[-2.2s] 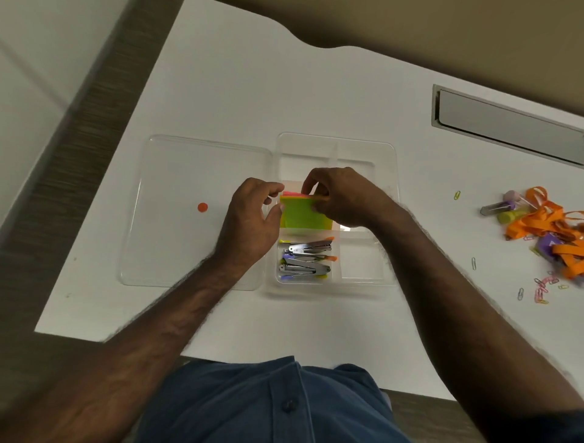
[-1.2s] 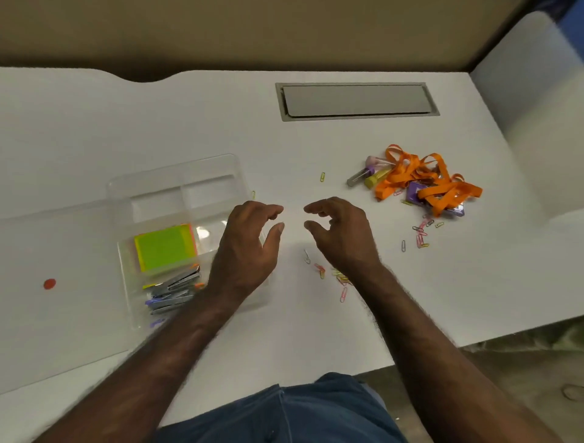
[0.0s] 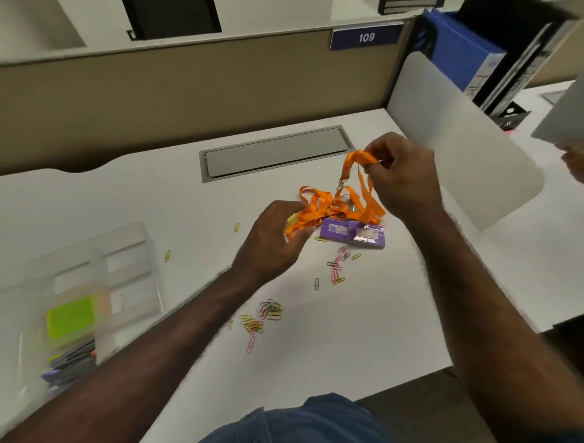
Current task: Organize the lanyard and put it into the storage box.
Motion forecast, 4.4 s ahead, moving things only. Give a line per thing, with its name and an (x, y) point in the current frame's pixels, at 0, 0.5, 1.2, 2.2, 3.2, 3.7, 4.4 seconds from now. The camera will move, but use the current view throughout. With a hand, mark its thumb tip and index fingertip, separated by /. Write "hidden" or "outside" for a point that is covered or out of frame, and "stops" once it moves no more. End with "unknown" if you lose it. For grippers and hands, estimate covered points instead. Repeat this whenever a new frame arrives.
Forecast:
bunch of orange lanyards: (345, 196) (306, 97) (235, 237) (278, 180) (251, 238) (258, 220) (267, 210)
left hand: (312, 228)/(303, 205) (332, 177)/(329, 174) (251, 208)/(250, 218) (266, 159)/(278, 151) (250, 199)/(260, 205) (260, 188)/(268, 192) (256, 174)/(263, 168)
right hand: (363, 155)/(367, 152) (322, 83)/(324, 71) (309, 221)/(311, 208) (268, 134)/(267, 121) (336, 215)/(332, 206) (330, 170)/(329, 165) (257, 172)/(252, 166)

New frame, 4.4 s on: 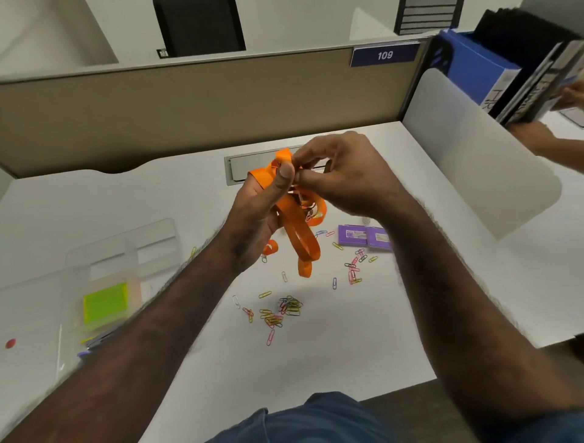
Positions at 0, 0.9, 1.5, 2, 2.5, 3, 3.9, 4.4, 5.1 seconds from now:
bunch of orange lanyards: (292, 208) (299, 241) (260, 247) (178, 232) (113, 273) (84, 268) (106, 264) (110, 265) (100, 268)
left hand: (292, 168)/(295, 166) (327, 222)/(309, 202) (232, 213)/(236, 204) (131, 242)/(187, 237) (60, 261)/(96, 253) (60, 263)/(76, 253) (57, 257)/(68, 251) (76, 277)/(88, 280) (119, 263)/(132, 252)
right hand: (291, 168)/(286, 163) (293, 236)/(284, 221) (232, 240)/(226, 227) (124, 226)/(111, 219) (83, 292)/(93, 257) (37, 322)/(30, 241) (83, 271)/(82, 247) (93, 261)/(101, 264) (144, 249)/(152, 239)

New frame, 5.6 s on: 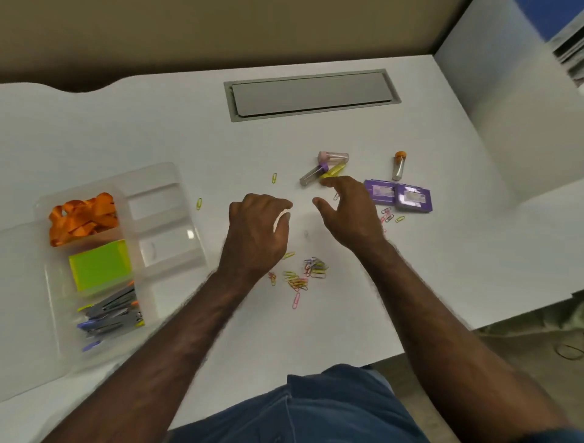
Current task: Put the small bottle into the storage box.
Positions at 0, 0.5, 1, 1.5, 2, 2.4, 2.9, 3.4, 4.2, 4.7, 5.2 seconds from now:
small purple-capped bottle: (314, 174) (314, 174) (324, 171) (321, 171) (308, 183) (302, 180) (279, 180) (186, 181) (156, 188) (136, 204) (136, 204)
small yellow-capped bottle: (334, 171) (334, 171) (332, 186) (344, 172) (323, 181) (315, 178) (292, 177) (201, 178) hidden hidden (176, 193)
small pink-capped bottle: (333, 158) (333, 158) (333, 158) (333, 158) (333, 158) (332, 158) (308, 169) (217, 178) (172, 189) (168, 193) (164, 198)
left hand: (285, 217)/(287, 208) (317, 186)/(312, 170) (322, 182)/(319, 170) (323, 182)/(321, 174) (327, 187)/(326, 177) (328, 182)/(318, 179) (302, 182)/(293, 176) (210, 185)/(202, 172) (151, 179)/(152, 192) (187, 171)/(180, 165) (326, 182)/(322, 180)
right hand: (314, 198)/(323, 182) (341, 194)/(332, 166) (340, 190)/(335, 176) (343, 176)/(346, 168) (334, 179)/(329, 176) (341, 164)/(339, 146) (313, 178)/(315, 165) (219, 191)/(223, 181) (161, 186)/(168, 183) (221, 188)/(224, 177) (350, 186)/(356, 178)

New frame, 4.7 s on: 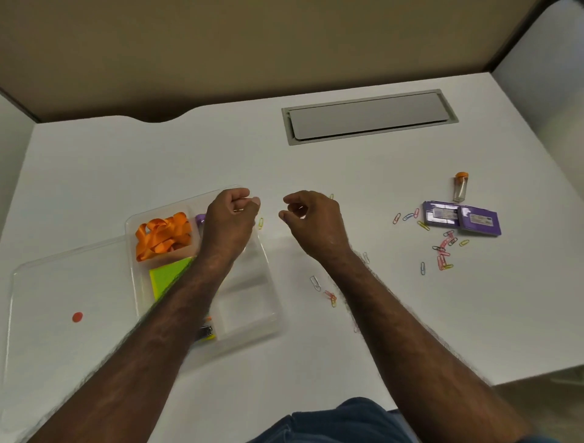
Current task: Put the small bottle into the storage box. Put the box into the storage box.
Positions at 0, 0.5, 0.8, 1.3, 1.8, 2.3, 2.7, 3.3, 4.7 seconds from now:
small orange-capped bottle: (461, 186) (461, 186) (461, 186) (456, 184) (402, 189) (296, 200) (224, 208) hidden (217, 218)
left hand: (259, 196)/(251, 190) (390, 206)/(385, 204) (431, 205)/(426, 204) (436, 203)/(429, 206) (404, 197)/(406, 199) (298, 206)/(297, 209) (218, 219)/(227, 218) (223, 217)/(225, 215) (444, 231)/(436, 232)
right hand: (288, 212)/(291, 202) (413, 211)/(418, 202) (456, 194)/(473, 180) (457, 191)/(466, 184) (408, 198)/(417, 189) (302, 217)/(306, 209) (223, 225)/(225, 215) (252, 231)/(248, 219) (483, 230)/(485, 214)

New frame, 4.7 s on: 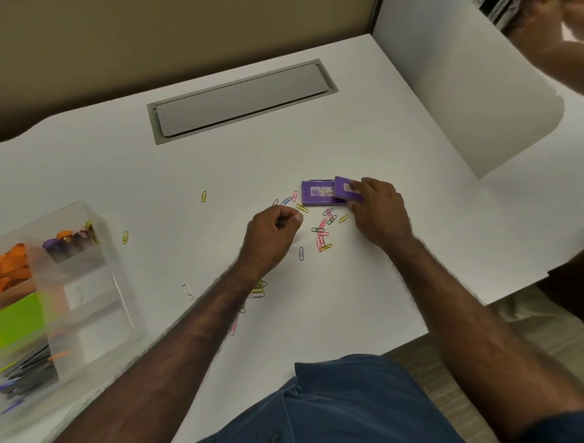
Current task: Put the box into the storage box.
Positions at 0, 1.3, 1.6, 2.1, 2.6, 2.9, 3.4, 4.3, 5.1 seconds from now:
small purple and grey box: (349, 189) (279, 234) (270, 237) (240, 248) (183, 273) (145, 294) (105, 277) (94, 269) hidden
small purple and grey box: (320, 192) (317, 194) (309, 189) (260, 231) (168, 274) (128, 300) (81, 283) (73, 273) (80, 287)
left hand: (299, 213)/(297, 215) (265, 226)/(268, 226) (256, 230)/(261, 230) (220, 243)/(233, 248) (144, 277)/(166, 266) (106, 296)/(120, 278) (87, 318)/(62, 272) (61, 301)/(42, 256) (67, 301)/(51, 265)
right hand: (355, 203)/(357, 186) (316, 211)/(321, 185) (309, 199)/(317, 189) (272, 225)/(257, 230) (181, 271)/(176, 271) (128, 288)/(140, 267) (84, 283)/(98, 264) (80, 291)/(64, 254) (81, 286)/(72, 261)

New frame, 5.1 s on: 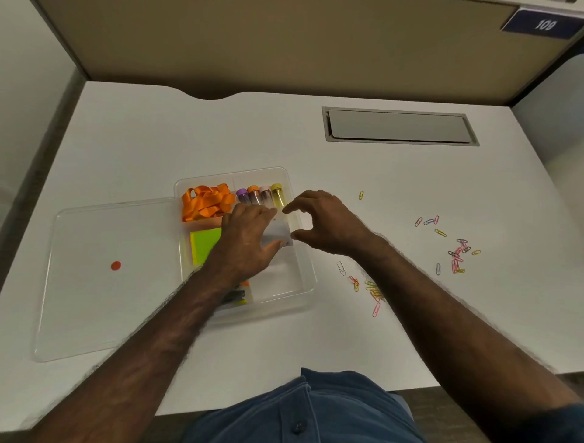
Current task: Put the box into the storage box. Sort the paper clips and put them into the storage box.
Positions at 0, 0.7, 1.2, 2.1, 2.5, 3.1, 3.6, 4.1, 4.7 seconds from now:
pile of colored paper clips: (373, 290) (373, 290) (377, 283) (391, 265) (401, 260) (416, 267) (420, 276) (432, 287) (432, 287)
small bunch of colored paper clips: hidden hidden hidden hidden hidden hidden (407, 262) (330, 256) (277, 280)
left hand: (287, 242)/(276, 210) (382, 303)/(361, 263) (391, 290)/(377, 261) (356, 220)/(325, 209) (393, 266)/(385, 248) (384, 278)/(384, 265) (380, 266)/(379, 270) (319, 259)/(319, 257) (259, 263)/(264, 254)
right hand: (292, 234)/(288, 212) (383, 304)/(392, 265) (398, 293)/(402, 257) (442, 252)/(459, 233) (405, 263)/(414, 237) (404, 278)/(393, 259) (415, 260)/(407, 256) (343, 251)/(339, 248) (308, 263)/(288, 250)

